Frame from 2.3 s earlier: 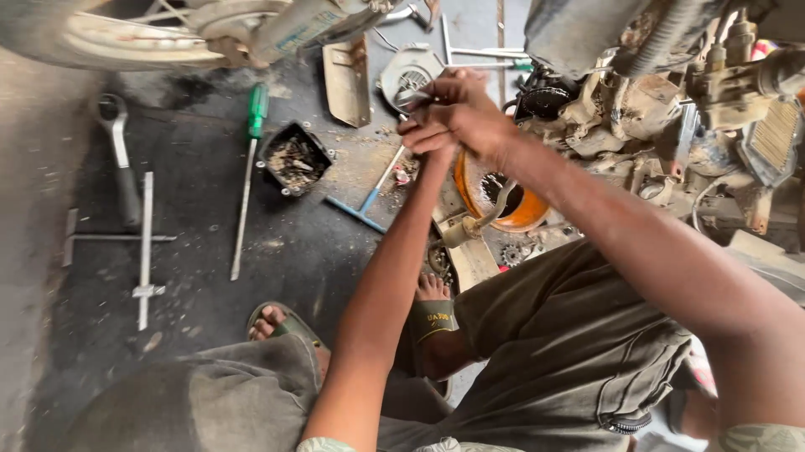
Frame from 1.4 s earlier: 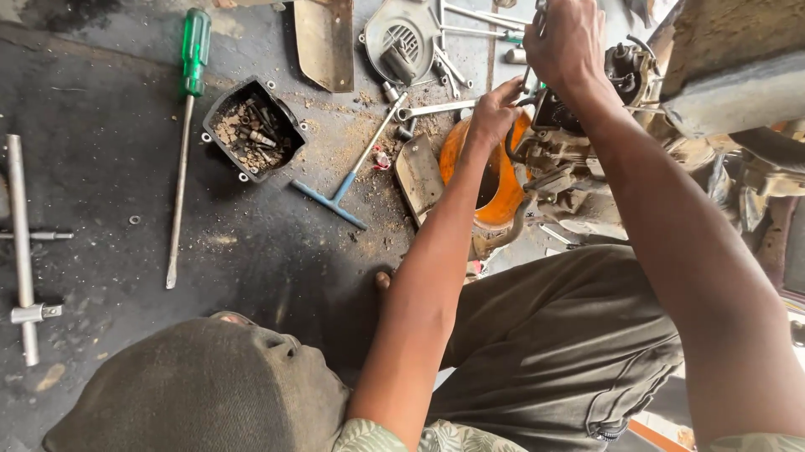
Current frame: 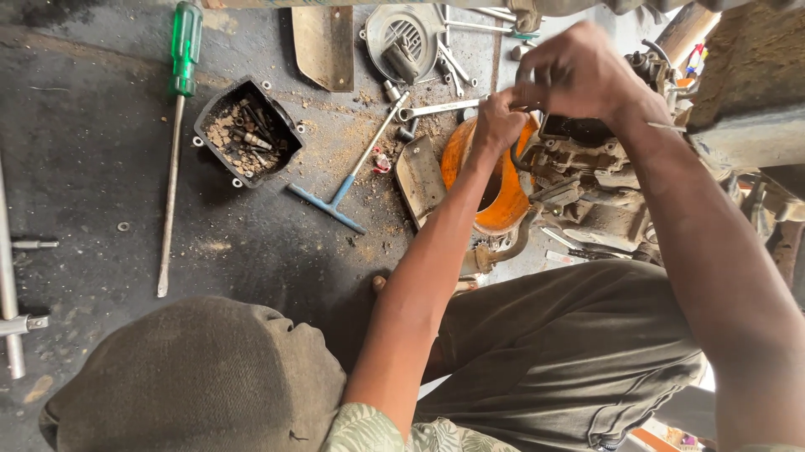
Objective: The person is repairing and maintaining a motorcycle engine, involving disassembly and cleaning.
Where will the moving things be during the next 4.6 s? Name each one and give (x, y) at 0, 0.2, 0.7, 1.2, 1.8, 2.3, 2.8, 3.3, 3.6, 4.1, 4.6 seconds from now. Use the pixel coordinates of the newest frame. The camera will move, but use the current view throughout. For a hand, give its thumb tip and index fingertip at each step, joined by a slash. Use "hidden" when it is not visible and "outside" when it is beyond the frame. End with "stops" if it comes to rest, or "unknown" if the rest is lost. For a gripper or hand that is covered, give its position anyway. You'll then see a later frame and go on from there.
steel ring spanner: hidden (542, 69) (541, 73) (542, 65) (526, 65) (576, 38) (587, 54) (581, 58) (576, 66) (572, 76) (585, 64)
left hand: (520, 111)/(530, 93) (522, 114)/(535, 86) (522, 122)/(533, 90) (530, 119)/(535, 88) (516, 123)/(529, 90) (528, 116)/(536, 97) (527, 117)/(538, 102) stops
right hand: (514, 83)/(526, 81) (547, 23)/(548, 25) (545, 16)/(552, 16) (535, 36)/(545, 33) (523, 64)/(529, 59) (595, 5)/(605, 8) (598, 14)/(611, 14) (588, 20)/(604, 14) (587, 31)/(600, 19) (593, 40)/(602, 25) (605, 27)/(611, 19)

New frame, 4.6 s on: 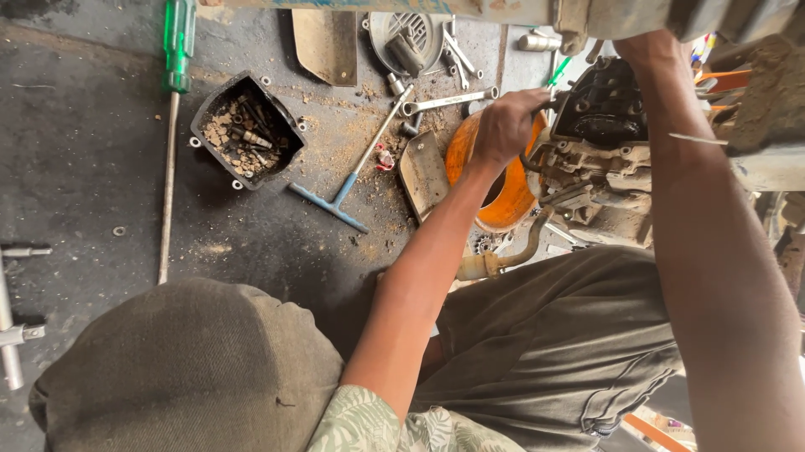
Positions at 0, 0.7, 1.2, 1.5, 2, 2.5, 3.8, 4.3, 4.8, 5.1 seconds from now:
steel ring spanner: (595, 50) (572, 61) hidden hidden hidden hidden hidden hidden hidden hidden
left hand: (526, 94)/(541, 93) (533, 96)/(532, 99) (543, 91)/(540, 105) (524, 102)/(531, 100) (529, 101)/(540, 91) (536, 94)/(549, 89) (545, 90)/(560, 82) (548, 97)/(568, 89) (549, 95)/(551, 96) (548, 95)/(543, 96)
right hand: (619, 10)/(626, 2) (596, 27)/(605, 11) (599, 27)/(607, 7) (611, 28)/(615, 14) (610, 22)/(608, 19) (625, 12)/(627, 2) (648, 54)/(652, 29) unknown

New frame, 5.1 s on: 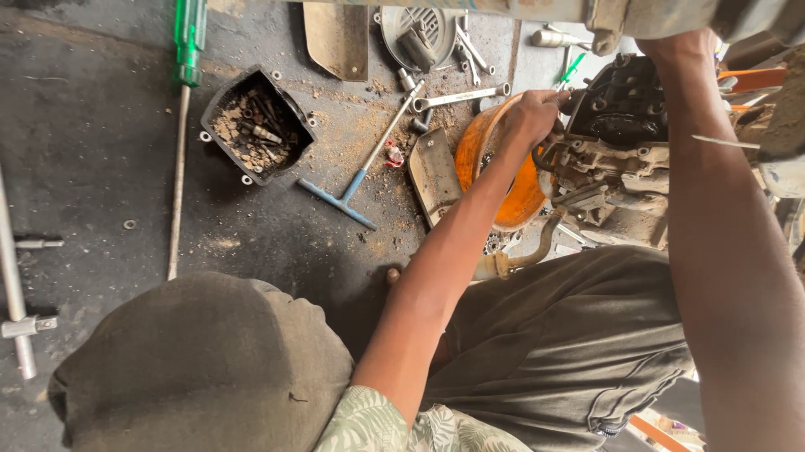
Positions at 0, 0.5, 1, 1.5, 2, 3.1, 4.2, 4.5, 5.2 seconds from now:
left hand: (565, 95)/(560, 96) (543, 94)/(554, 64) (561, 85)/(569, 76) (559, 81)/(563, 73) (557, 85)/(570, 75) (555, 97)/(566, 76) (562, 98)/(579, 83) (565, 97)/(579, 78) (585, 76)/(575, 86)
right hand: (637, 23)/(645, 6) (595, 43)/(623, 17) (593, 39)/(615, 9) (609, 42)/(611, 22) (607, 23)/(609, 6) unknown

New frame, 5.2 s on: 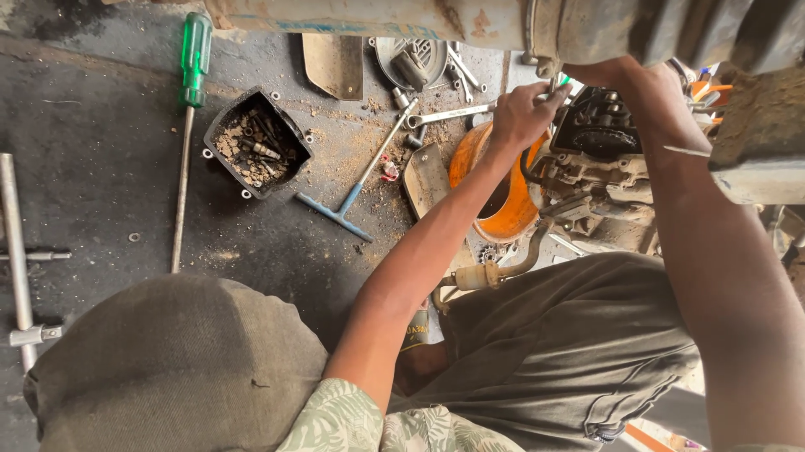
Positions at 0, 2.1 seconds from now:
steel ring spanner: (553, 80) (515, 52)
left hand: (566, 87)/(558, 96) (25, 204)/outside
right hand: (559, 56)/(567, 34) (551, 64)/(542, 51)

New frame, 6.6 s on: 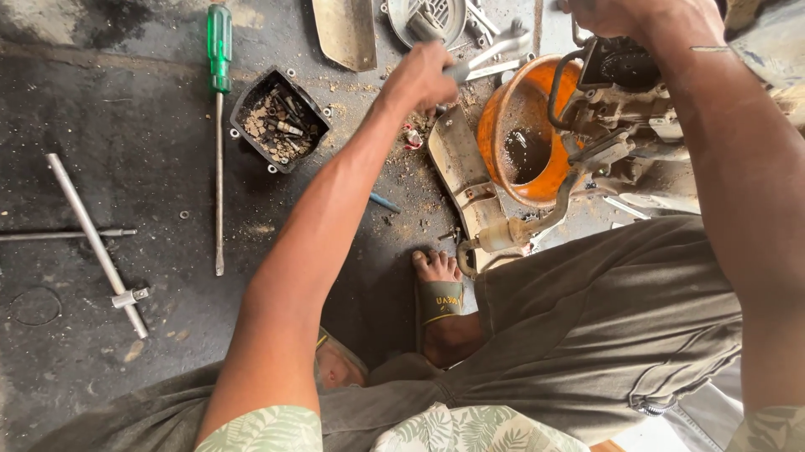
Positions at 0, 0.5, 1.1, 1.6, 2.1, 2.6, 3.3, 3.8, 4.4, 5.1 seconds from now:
steel ring spanner: hidden (575, 32) (575, 31) (578, 35) (575, 36) (572, 38) (567, 45) (563, 45) (567, 42) (573, 40)
ratchet wrench with dark grip: (478, 62) (487, 49) (517, 63) (515, 70) (516, 74) (516, 79) (505, 73) (491, 53) (519, 71) (501, 69)
left hand: (447, 94)/(453, 83) (461, 71)/(461, 68) (472, 88)/(477, 80) (470, 101)/(480, 87) (468, 103)/(476, 91) (471, 103)/(480, 96) (476, 80)/(485, 63) (468, 63)/(474, 46) (487, 82)/(497, 59) (476, 81)/(483, 68)

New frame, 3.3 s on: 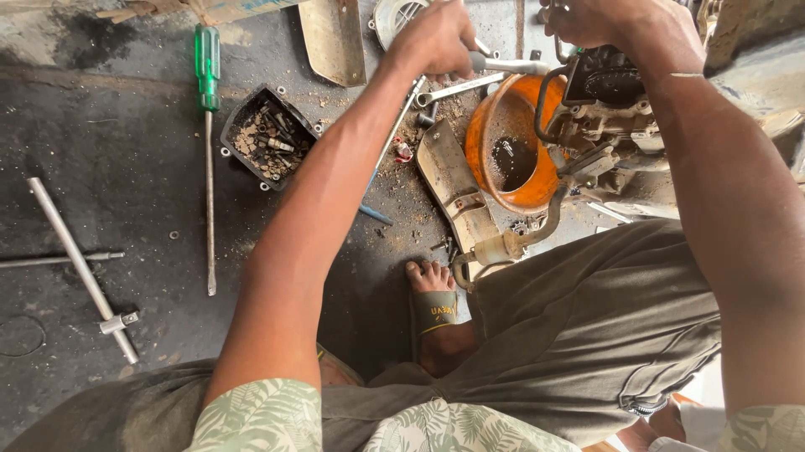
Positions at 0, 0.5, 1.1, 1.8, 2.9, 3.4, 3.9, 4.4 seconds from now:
steel ring spanner: (556, 35) (552, 35) (556, 32) (563, 30) (551, 30) (556, 30) (566, 24) (571, 19)
ratchet wrench with dark grip: (493, 64) (479, 43) (508, 62) (490, 60) (496, 73) (494, 78) (514, 77) (521, 70)
left hand: (464, 72)/(473, 54) (455, 54)/(462, 36) (475, 73)/(485, 50) (464, 72)/(471, 58) (473, 77)/(479, 62) (464, 83)/(469, 74) (477, 91)/(484, 72) (492, 80)/(497, 65)
right hand: (547, 22)/(545, 13) (546, 24)/(543, 19) (543, 28)/(542, 12) (553, 34)/(553, 16) (543, 29)/(539, 11) (545, 31)/(552, 16) (554, 25)/(564, 14) (554, 13)/(559, 14)

